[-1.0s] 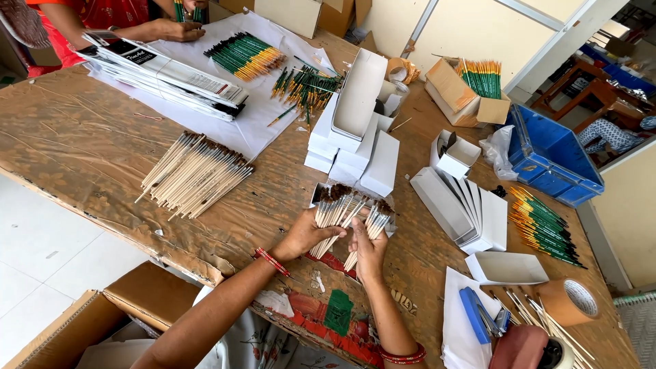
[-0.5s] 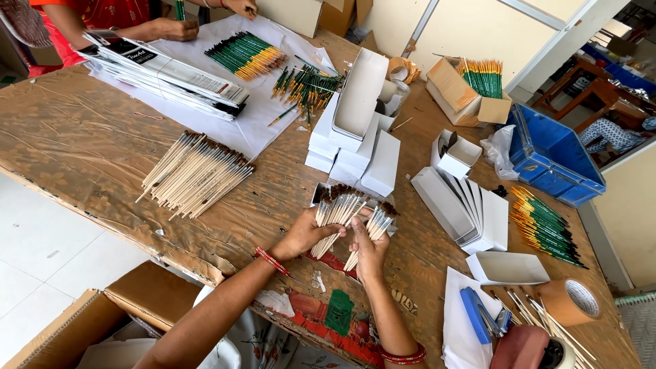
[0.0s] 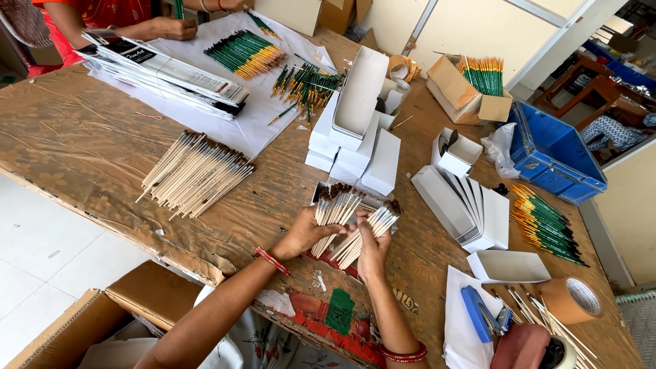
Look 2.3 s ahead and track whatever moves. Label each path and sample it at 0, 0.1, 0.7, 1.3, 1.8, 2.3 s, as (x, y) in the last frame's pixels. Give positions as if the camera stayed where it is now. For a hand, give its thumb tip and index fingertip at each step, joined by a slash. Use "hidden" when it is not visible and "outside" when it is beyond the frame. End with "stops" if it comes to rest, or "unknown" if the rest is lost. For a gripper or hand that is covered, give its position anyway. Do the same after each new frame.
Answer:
bunch of wooden-handled paintbrushes: (367, 234) (369, 234) (361, 226) (371, 213) (365, 206) (365, 206)
bunch of wooden-handled paintbrushes: (331, 217) (330, 216) (276, 177) (203, 164) (227, 155) (346, 229)
left hand: (342, 230)/(343, 222) (343, 229)/(342, 221) (281, 192)/(272, 182) (226, 176)/(201, 170) (238, 167)/(229, 154) (354, 246)/(363, 237)
right hand: (362, 220)/(362, 215) (359, 221)/(363, 216) (325, 241)/(324, 236) (363, 218)/(359, 201) (392, 217)/(387, 209) (363, 231)/(365, 217)

